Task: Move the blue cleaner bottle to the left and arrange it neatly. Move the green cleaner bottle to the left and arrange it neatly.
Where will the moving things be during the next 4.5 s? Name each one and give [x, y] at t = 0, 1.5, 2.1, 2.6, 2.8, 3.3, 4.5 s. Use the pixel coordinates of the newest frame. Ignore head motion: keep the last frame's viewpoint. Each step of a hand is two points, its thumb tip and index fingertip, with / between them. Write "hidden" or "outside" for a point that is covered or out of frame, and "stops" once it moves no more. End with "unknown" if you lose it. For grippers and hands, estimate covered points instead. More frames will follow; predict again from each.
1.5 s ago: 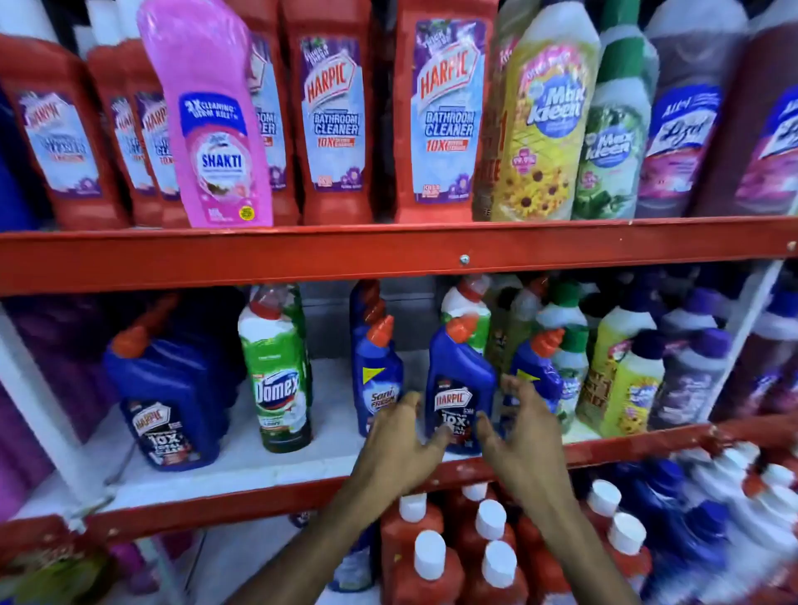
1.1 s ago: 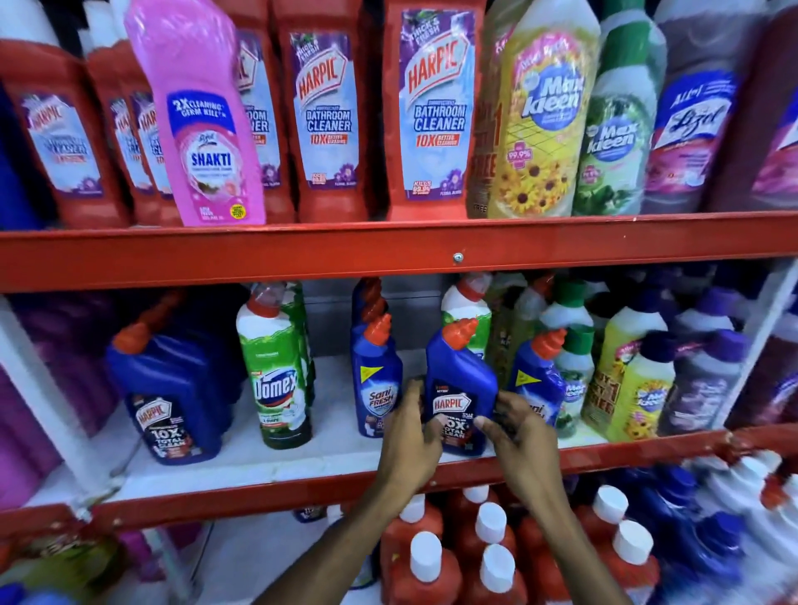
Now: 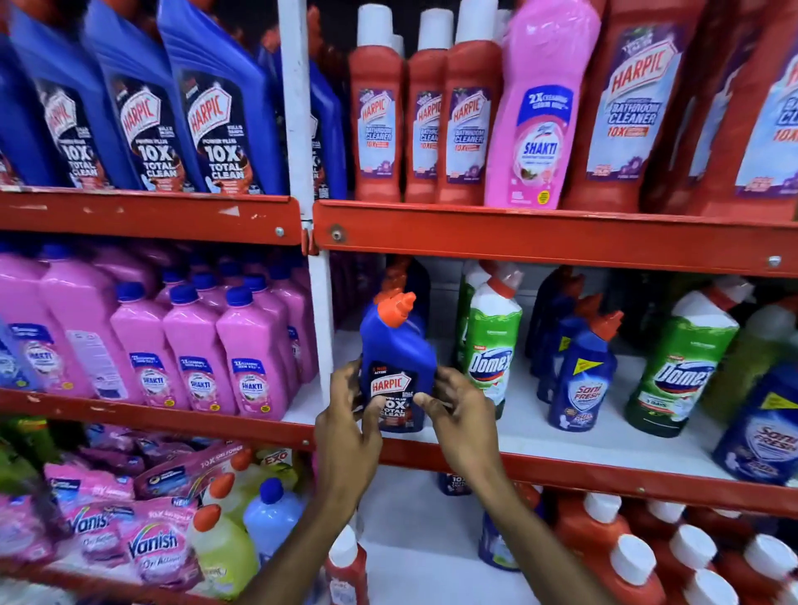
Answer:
green Domex cleaner bottle: [682, 362] [682, 362] [688, 357] [723, 372] [681, 373] [509, 362] [495, 368]
left hand: [381, 395]/[365, 365] [662, 432]/[661, 385] [653, 402]/[649, 365] [665, 412]/[672, 369] [637, 418]/[630, 372] [491, 408]/[486, 368] [663, 467]/[680, 403]
right hand: [420, 399]/[423, 372] [695, 430]/[707, 390] [699, 402]/[696, 381] [718, 425]/[723, 388] [689, 428]/[689, 391] [531, 417]/[525, 381] [722, 479]/[747, 411]

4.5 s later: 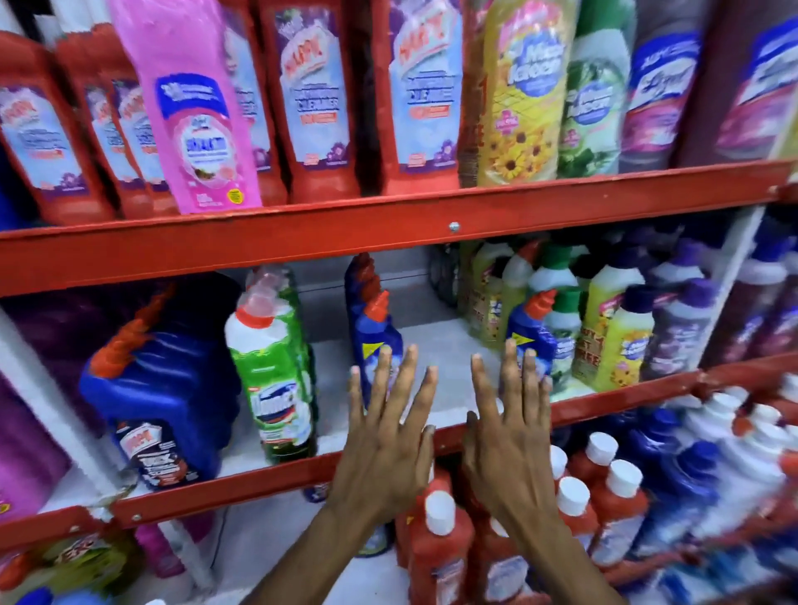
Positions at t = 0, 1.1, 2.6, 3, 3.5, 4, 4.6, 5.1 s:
green Domex cleaner bottle: [272, 380] [272, 380] [272, 380] [272, 380] [272, 380] [277, 375] [280, 371] [253, 380]
blue Sani Fresh cleaner bottle: [530, 339] [480, 341] [388, 378] stops
left hand: [430, 428]/[429, 367] [464, 373]/[457, 348] [365, 387]/[390, 374] [369, 402]/[352, 381] [231, 433]/[223, 409] [262, 412]/[264, 391] [263, 414]/[261, 389] [125, 462]/[143, 442]
right hand: [480, 421]/[485, 357] [492, 368]/[492, 340] [410, 369]/[384, 373] [443, 369]/[438, 343] [319, 412]/[318, 378] [296, 386]/[283, 387] [309, 388]/[284, 395] [270, 434]/[249, 408]

